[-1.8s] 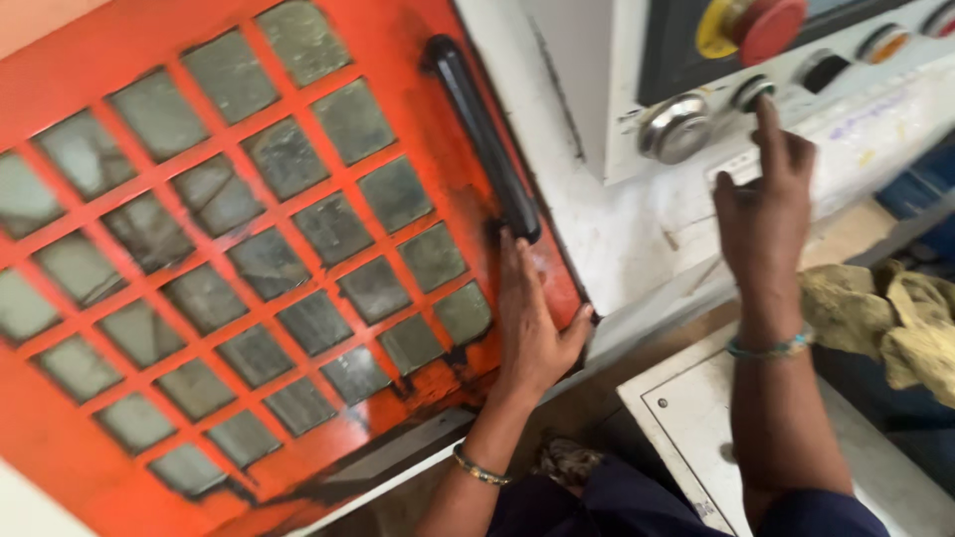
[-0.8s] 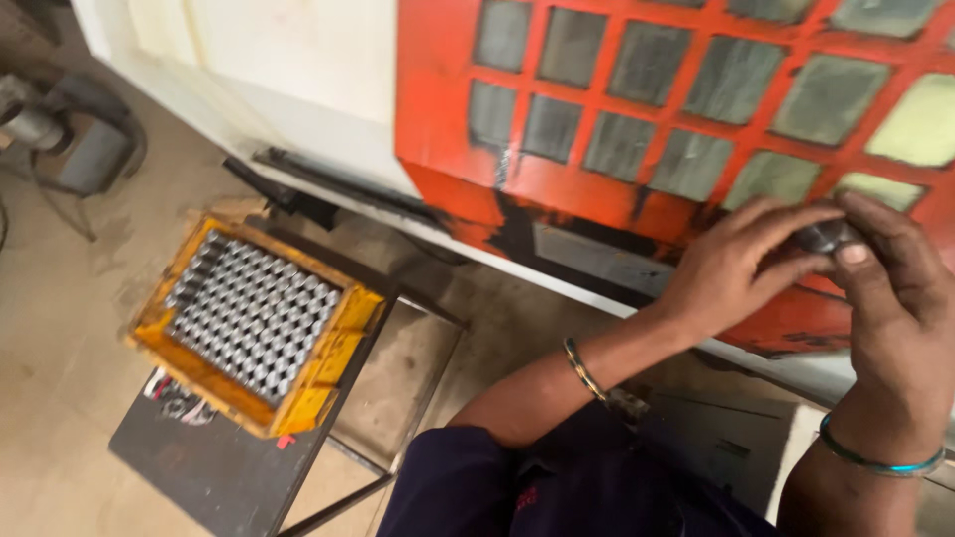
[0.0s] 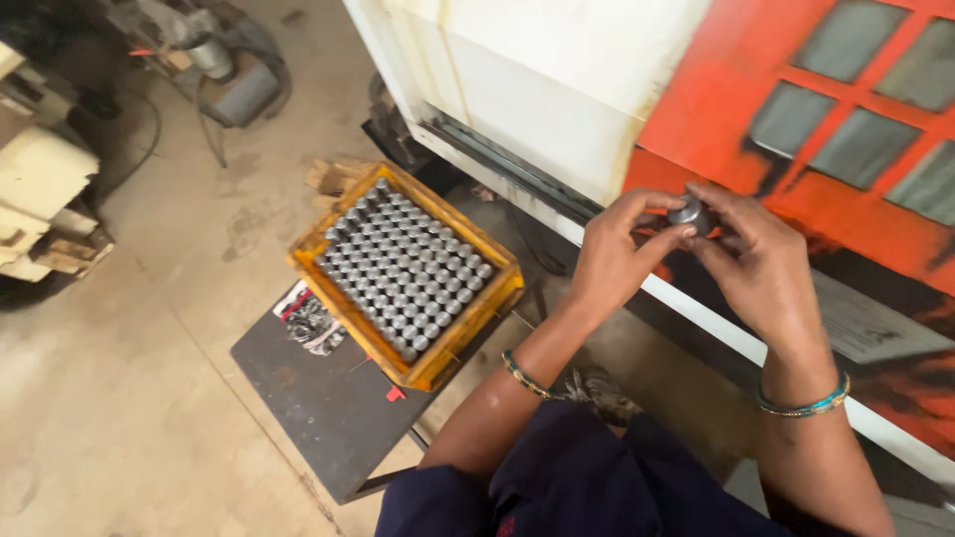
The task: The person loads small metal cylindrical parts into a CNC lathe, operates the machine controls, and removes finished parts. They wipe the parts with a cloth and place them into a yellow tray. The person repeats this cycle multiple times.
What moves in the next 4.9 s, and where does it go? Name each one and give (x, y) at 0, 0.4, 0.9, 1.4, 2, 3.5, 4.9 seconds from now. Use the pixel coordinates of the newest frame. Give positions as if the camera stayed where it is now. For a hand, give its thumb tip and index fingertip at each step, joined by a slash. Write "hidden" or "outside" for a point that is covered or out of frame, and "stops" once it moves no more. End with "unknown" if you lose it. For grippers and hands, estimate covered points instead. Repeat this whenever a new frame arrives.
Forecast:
shiny machined metal cylinder: (688, 215) (610, 210) (571, 215) (500, 236) (455, 228) hidden (318, 248)
left hand: (688, 230)/(677, 203) (613, 223)/(603, 196) (575, 226)/(565, 197) (510, 249)/(498, 222) (473, 232)/(457, 218) (344, 242)/(332, 240) (487, 285)/(476, 265)
right hand: (690, 240)/(698, 184) (617, 230)/(614, 180) (579, 229)/(577, 191) (511, 249)/(504, 218) (487, 246)/(470, 209) (447, 291)/(439, 284) (647, 311)/(643, 298)

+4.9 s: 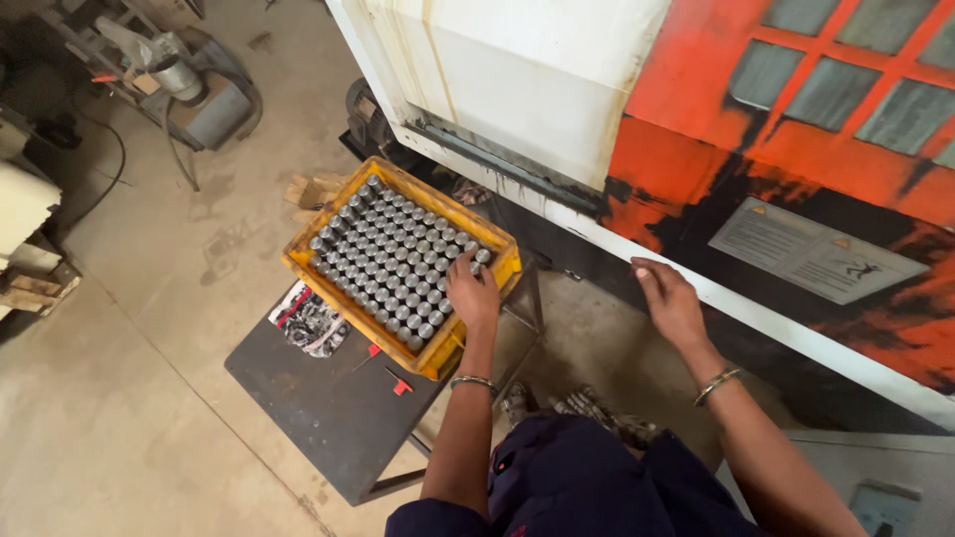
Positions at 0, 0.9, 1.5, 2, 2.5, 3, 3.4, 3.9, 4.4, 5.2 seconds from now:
left hand: (484, 266)/(472, 248) (528, 282)/(521, 263) (537, 281)/(532, 261) (544, 284)/(537, 264) (536, 280)/(531, 260) (564, 236)/(561, 216) (634, 186)/(635, 126) (641, 174)/(655, 100) (644, 170)/(658, 99) (654, 165)/(661, 96)
right hand: (638, 271)/(633, 261) (694, 283)/(684, 269) (715, 276)/(703, 262) (717, 279)/(705, 264) (704, 265)/(691, 253) (764, 225)/(773, 203) (796, 181)/(845, 153) (810, 184)/(865, 154) (824, 177)/(878, 148) (838, 181)/(875, 171)

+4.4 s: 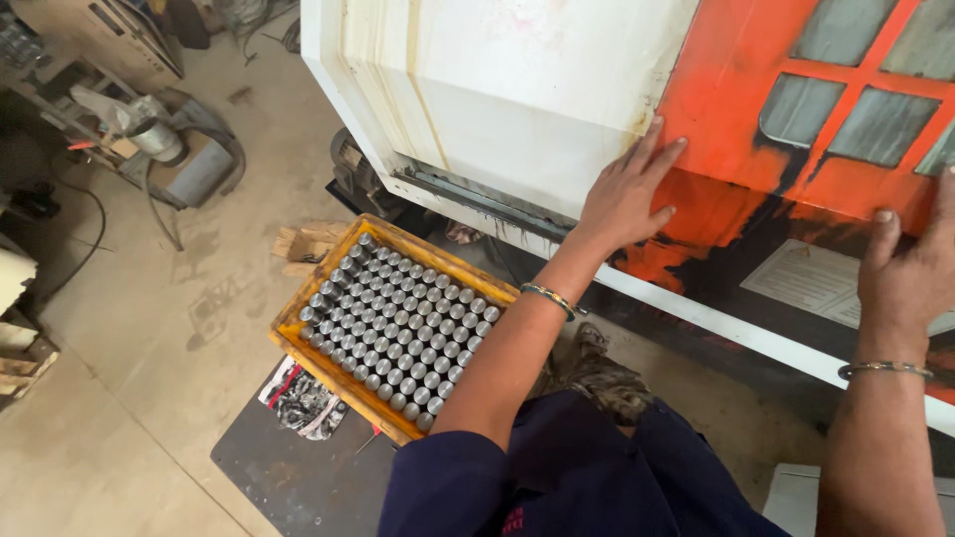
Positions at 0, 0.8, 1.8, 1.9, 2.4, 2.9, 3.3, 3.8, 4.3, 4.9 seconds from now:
left hand: (671, 211)/(682, 136) (681, 205)/(686, 133) (684, 202)/(689, 130) (685, 201)/(689, 130) (685, 202)/(689, 132) (686, 207)/(674, 143) (813, 233)/(817, 164) outside outside outside
right hand: (885, 211)/(950, 179) (893, 212)/(934, 199) (897, 210)/outside (897, 208)/outside (893, 214)/outside (866, 234)/(935, 188) (949, 259)/outside outside outside outside

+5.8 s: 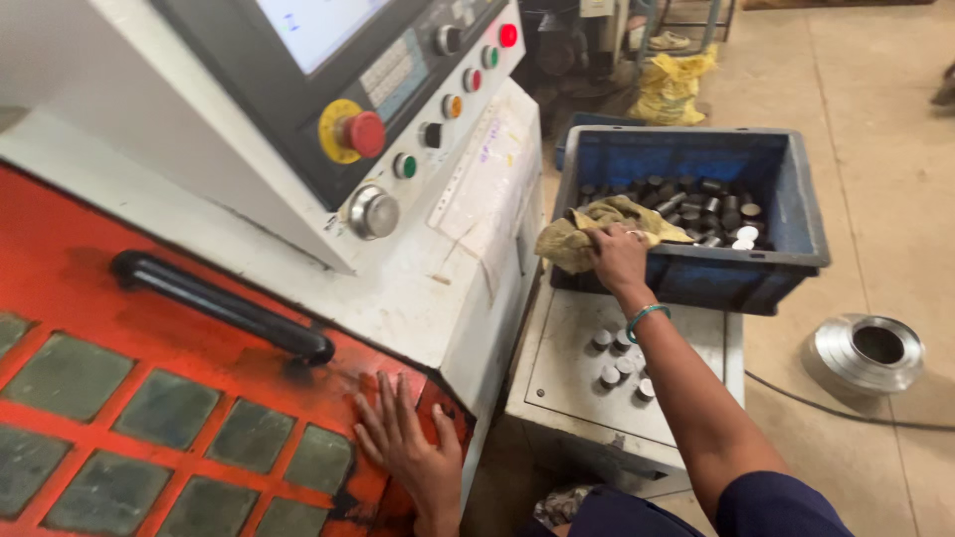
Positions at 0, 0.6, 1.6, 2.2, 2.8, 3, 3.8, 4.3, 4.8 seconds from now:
yellow cloth rag: (597, 233) (606, 211) (544, 283) (518, 310) (515, 315) (521, 319) (493, 323) (508, 314) (492, 312)
left hand: (433, 406)/(398, 375) (509, 328)/(489, 299) (526, 280)/(544, 268) (500, 284)/(516, 271) (522, 313)/(522, 301) (530, 321)/(519, 306) (486, 314)/(500, 292) (510, 324)/(512, 310) (499, 332)/(508, 306)
right hand: (582, 250)/(585, 231) (629, 193)/(609, 203) (537, 297)/(518, 294) (519, 313)/(514, 304) (522, 291)/(525, 282) (524, 301)/(524, 286) (497, 314)/(512, 275) (518, 281)/(516, 278) (492, 303)/(504, 265)

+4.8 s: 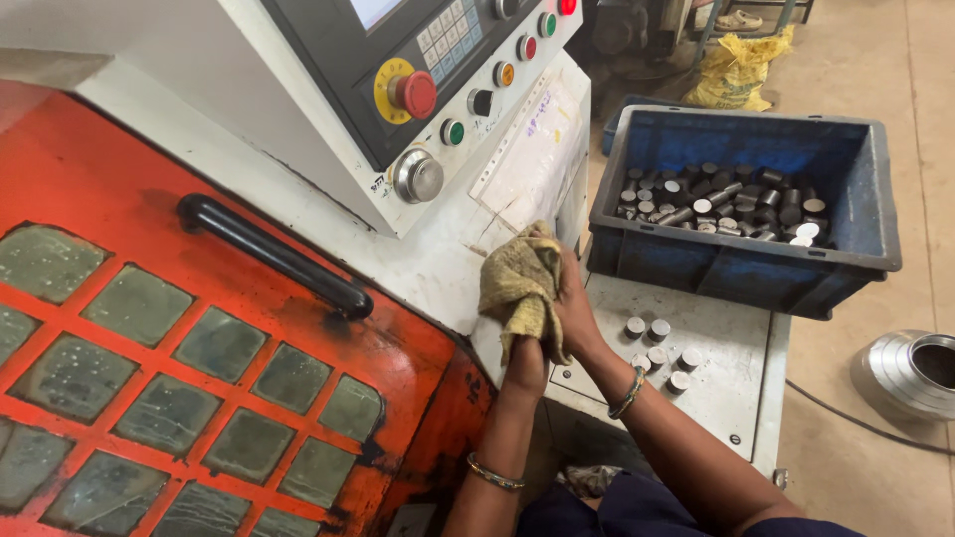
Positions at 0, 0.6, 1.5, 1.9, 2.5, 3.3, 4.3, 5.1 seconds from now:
yellow cloth rag: (524, 289) (558, 300) (558, 307) (561, 295) (577, 267) (627, 214) (627, 226) (627, 226)
dull metal cylinder blank: (634, 327) (634, 327) (634, 327) (634, 327) (634, 327) (634, 327) (613, 315) (549, 248)
left hand: (529, 311)/(541, 286) (562, 324)/(558, 295) (552, 338)/(575, 318) (555, 330)/(571, 305) (582, 300)/(589, 283) (577, 282)/(560, 250) (582, 302)/(575, 279) (298, 300)/(220, 302)
right hand: (525, 281)/(541, 244) (581, 243)/(566, 254) (577, 271)/(565, 270) (575, 273)/(573, 263) (588, 248)/(590, 229) (633, 205)/(645, 169) (603, 327)/(606, 312) (559, 276)/(559, 243)

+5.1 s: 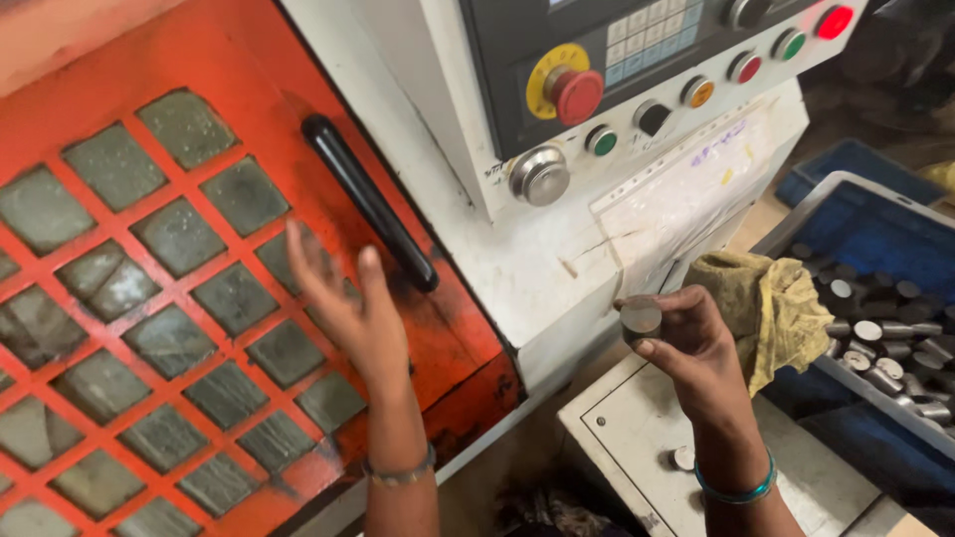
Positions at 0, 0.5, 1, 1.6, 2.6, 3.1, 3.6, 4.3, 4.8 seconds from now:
dull metal cylinder blank: (640, 319) (566, 384) (530, 454) (529, 372) (335, 266) (354, 250) (366, 234) (376, 205) (362, 236)
left hand: (368, 253)/(301, 226) (423, 220)/(432, 206) (434, 222)/(442, 206) (432, 218)/(439, 199) (397, 346)/(331, 323) (394, 353)/(330, 332) (399, 349)/(325, 322) (382, 378)/(316, 327) (385, 375)/(319, 346)
right hand: (640, 342)/(659, 308) (574, 399)/(583, 349) (549, 459)/(567, 418) (563, 377)/(552, 326) (370, 270)/(357, 233) (388, 257)/(382, 229) (417, 245)/(407, 224) (396, 211)/(392, 199) (393, 238)/(388, 215)

